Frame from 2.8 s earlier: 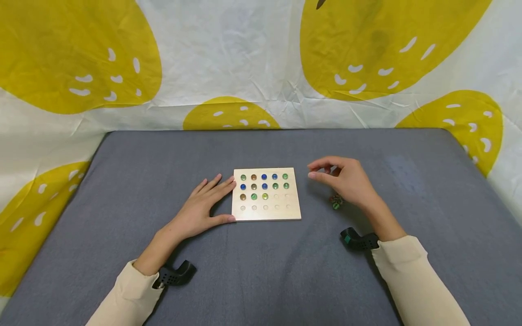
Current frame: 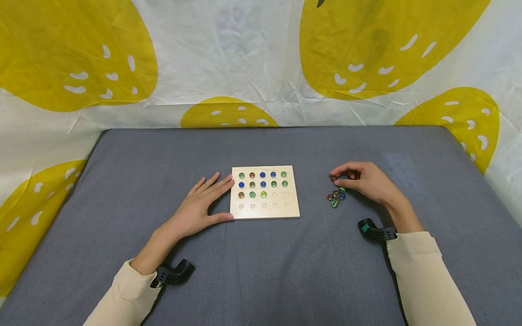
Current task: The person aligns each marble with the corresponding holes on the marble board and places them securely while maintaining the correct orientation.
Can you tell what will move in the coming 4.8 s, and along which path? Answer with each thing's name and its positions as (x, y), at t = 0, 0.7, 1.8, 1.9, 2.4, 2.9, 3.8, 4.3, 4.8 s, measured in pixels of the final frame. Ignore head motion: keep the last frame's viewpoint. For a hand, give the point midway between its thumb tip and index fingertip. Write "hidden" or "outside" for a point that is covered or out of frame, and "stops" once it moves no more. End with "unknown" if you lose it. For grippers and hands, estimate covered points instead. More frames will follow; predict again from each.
red glass marble: (334, 178) (332, 176) (327, 175) (326, 174) (317, 175) (308, 176) (290, 185) (280, 190) (277, 192)
right hand: (338, 179) (337, 179) (332, 176) (331, 176) (322, 177) (312, 179) (293, 187) (285, 192) (280, 193)

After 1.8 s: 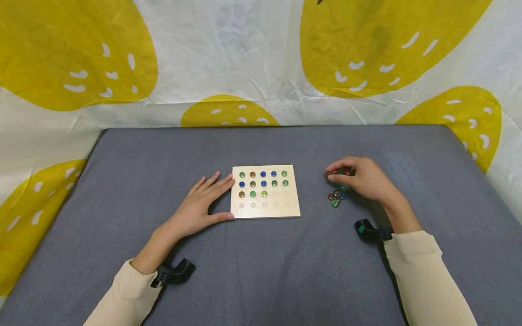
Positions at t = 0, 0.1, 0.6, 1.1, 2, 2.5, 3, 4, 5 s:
red glass marble: (328, 174) (326, 174) (318, 174) (308, 176) (290, 184) (281, 189) (277, 191) stops
right hand: (333, 176) (332, 175) (322, 177) (313, 178) (294, 187) (285, 191) (281, 193) stops

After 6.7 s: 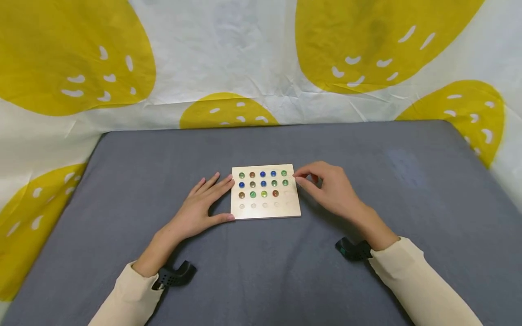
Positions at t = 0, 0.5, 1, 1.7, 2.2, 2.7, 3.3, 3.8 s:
right hand: (302, 180) (338, 179) (352, 188) (352, 194) (346, 192) (343, 191) (341, 187) (338, 185)

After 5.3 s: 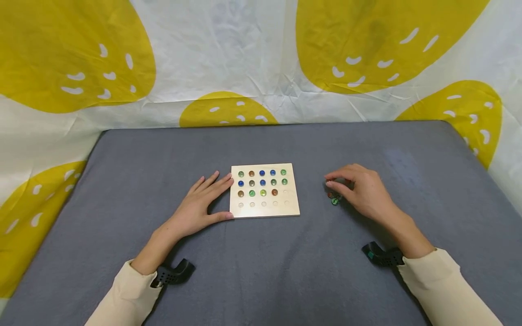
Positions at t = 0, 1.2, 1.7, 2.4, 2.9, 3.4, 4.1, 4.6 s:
amber glass marble: (327, 181) (289, 185) (287, 189) stops
right hand: (333, 183) (293, 188) (292, 192) (290, 195) (290, 194) (291, 194) (291, 194) (305, 185)

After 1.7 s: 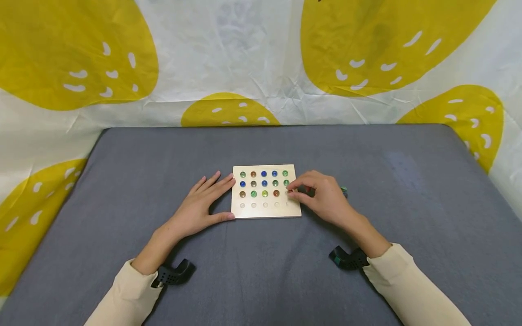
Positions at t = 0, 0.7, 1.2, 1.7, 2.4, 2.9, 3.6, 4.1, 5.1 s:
right hand: (294, 193) (292, 196) (292, 195) (293, 195) (293, 195) (307, 186) (330, 182) (339, 190) (334, 191)

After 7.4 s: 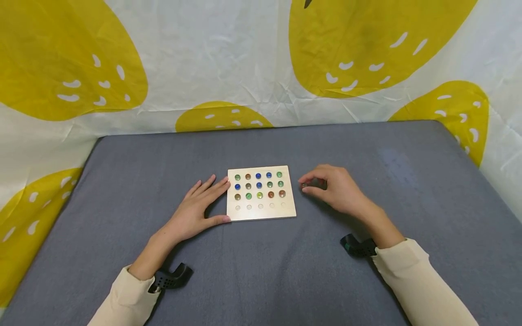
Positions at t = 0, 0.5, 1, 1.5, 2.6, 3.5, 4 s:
reddish-brown glass marble: (303, 186) (289, 186) (275, 189) (261, 192) (239, 207) stops
right hand: (307, 187) (292, 189) (277, 191) (265, 195) (242, 210) stops

